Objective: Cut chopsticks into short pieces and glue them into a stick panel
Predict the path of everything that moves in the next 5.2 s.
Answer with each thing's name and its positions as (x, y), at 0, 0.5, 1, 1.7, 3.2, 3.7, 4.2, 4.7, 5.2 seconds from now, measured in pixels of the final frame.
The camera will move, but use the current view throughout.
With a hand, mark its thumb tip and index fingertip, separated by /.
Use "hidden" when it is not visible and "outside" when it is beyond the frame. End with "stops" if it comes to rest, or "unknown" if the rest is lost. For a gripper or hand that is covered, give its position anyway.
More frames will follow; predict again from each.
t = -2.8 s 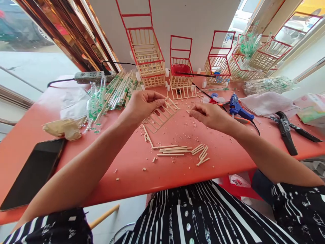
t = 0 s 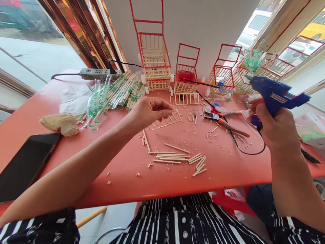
wooden stick panel: (164, 119) (160, 125) (163, 130) (166, 133) stops
blue hot glue gun: (274, 94) (208, 116) (206, 120) (207, 122) stops
left hand: (173, 114)/(173, 112) (173, 117)/(171, 113) (175, 123)/(174, 119) (176, 120)/(175, 118) (178, 120)/(175, 120) (179, 121)/(175, 120) (177, 120)/(175, 121) stops
right hand: (255, 103)/(248, 105) (203, 123)/(202, 128) (201, 127)/(204, 135) (203, 129)/(205, 132) (200, 129)/(202, 131) (200, 129)/(201, 129) (200, 130)/(203, 131) (201, 129)/(203, 129) (202, 130)/(206, 131)

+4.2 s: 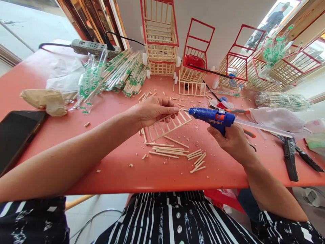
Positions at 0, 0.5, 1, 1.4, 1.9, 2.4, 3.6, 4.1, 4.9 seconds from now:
wooden stick panel: (167, 125) (167, 126) (167, 126) (166, 126) (165, 126) (165, 126) (164, 121) (167, 124) (175, 125)
blue hot glue gun: (214, 119) (215, 118) (214, 118) (215, 119) (215, 116) (212, 119) (249, 115) (249, 120) (249, 120)
left hand: (180, 111)/(178, 112) (181, 112)/(177, 112) (179, 113)/(177, 112) (179, 114)/(176, 112) (180, 116)/(178, 113) (180, 116)/(177, 115) (179, 109)/(173, 107) (184, 111)/(177, 109) (189, 115)/(182, 111)
right hand: (205, 125)/(207, 126) (206, 124)/(208, 124) (207, 125)/(210, 127) (208, 125)/(209, 125) (208, 124)/(215, 131) (205, 126)/(215, 133) (248, 123)/(247, 110) (254, 119)/(255, 108) (188, 118)/(194, 123)

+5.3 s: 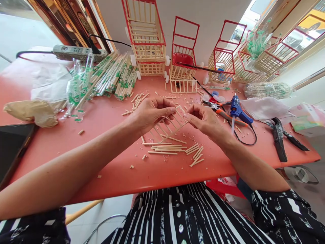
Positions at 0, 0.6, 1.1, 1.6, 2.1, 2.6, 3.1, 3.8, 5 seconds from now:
wooden stick panel: (170, 123) (170, 124) (169, 124) (169, 124) (170, 125) (171, 125) (173, 124) (177, 115) (182, 117)
left hand: (181, 112)/(174, 109) (182, 111)/(175, 110) (181, 111)/(178, 110) (181, 111)/(178, 111) (181, 112)/(178, 111) (181, 112)/(178, 111) (181, 110)/(178, 109) (176, 101)/(176, 99) (180, 104)/(175, 103)
right hand: (182, 115)/(188, 118) (181, 116)/(187, 119) (181, 114)/(187, 119) (182, 114)/(188, 118) (182, 113)/(188, 119) (183, 113)/(188, 119) (183, 111)/(187, 116) (191, 104)/(190, 101) (194, 100)/(189, 102)

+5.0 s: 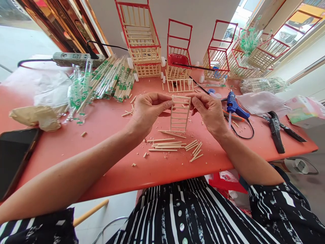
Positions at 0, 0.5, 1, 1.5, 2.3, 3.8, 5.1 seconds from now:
wooden stick panel: (180, 114) (179, 114) (181, 114) (182, 112) (177, 118) (182, 106) (169, 93)
left hand: (177, 102)/(172, 102) (175, 101)/(170, 101) (177, 103)/(175, 105) (181, 106)/(177, 107) (179, 107)/(179, 108) (184, 97)/(185, 94) (195, 109)/(187, 108)
right hand: (190, 97)/(185, 100) (187, 99)/(186, 100) (188, 98)/(188, 100) (191, 97)/(191, 98) (186, 102)/(187, 106) (190, 102)/(196, 107) (196, 97)/(194, 104)

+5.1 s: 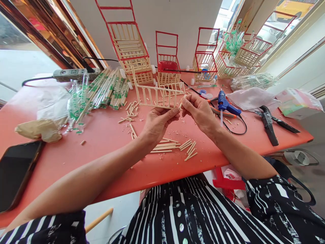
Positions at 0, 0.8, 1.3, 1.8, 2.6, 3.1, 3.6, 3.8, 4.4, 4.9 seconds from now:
wooden stick panel: (157, 96) (157, 97) (156, 101) (157, 103) (153, 102) (144, 97) (45, 56) (39, 60) (86, 89) (71, 85)
left hand: (183, 109)/(176, 109) (182, 105)/(176, 108) (182, 108)/(177, 109) (181, 110)/(177, 112) (179, 109)/(174, 111) (171, 103)/(166, 105) (104, 63)/(98, 62) (95, 65)/(89, 65) (125, 92)/(118, 94) (115, 87)/(108, 89)
right hand: (181, 98)/(183, 104) (177, 103)/(182, 108) (180, 103)/(184, 109) (177, 103)/(184, 109) (188, 94)/(196, 102) (195, 98)/(198, 98) unknown

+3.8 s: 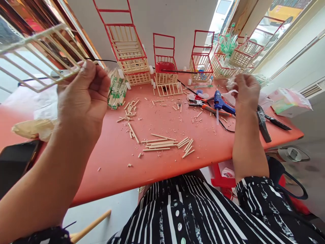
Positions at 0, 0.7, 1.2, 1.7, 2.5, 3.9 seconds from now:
wooden stick panel: (41, 60) (86, 88) (71, 84) (89, 89) (89, 92) (138, 107)
left hand: (94, 65)/(89, 64) (123, 91)/(117, 93) (114, 86)/(108, 88) (127, 93)/(123, 95) (123, 92)/(117, 95) (163, 114)/(159, 116)
right hand: (235, 76)/(235, 78) (220, 77)/(219, 76) (184, 90)/(184, 91) unknown

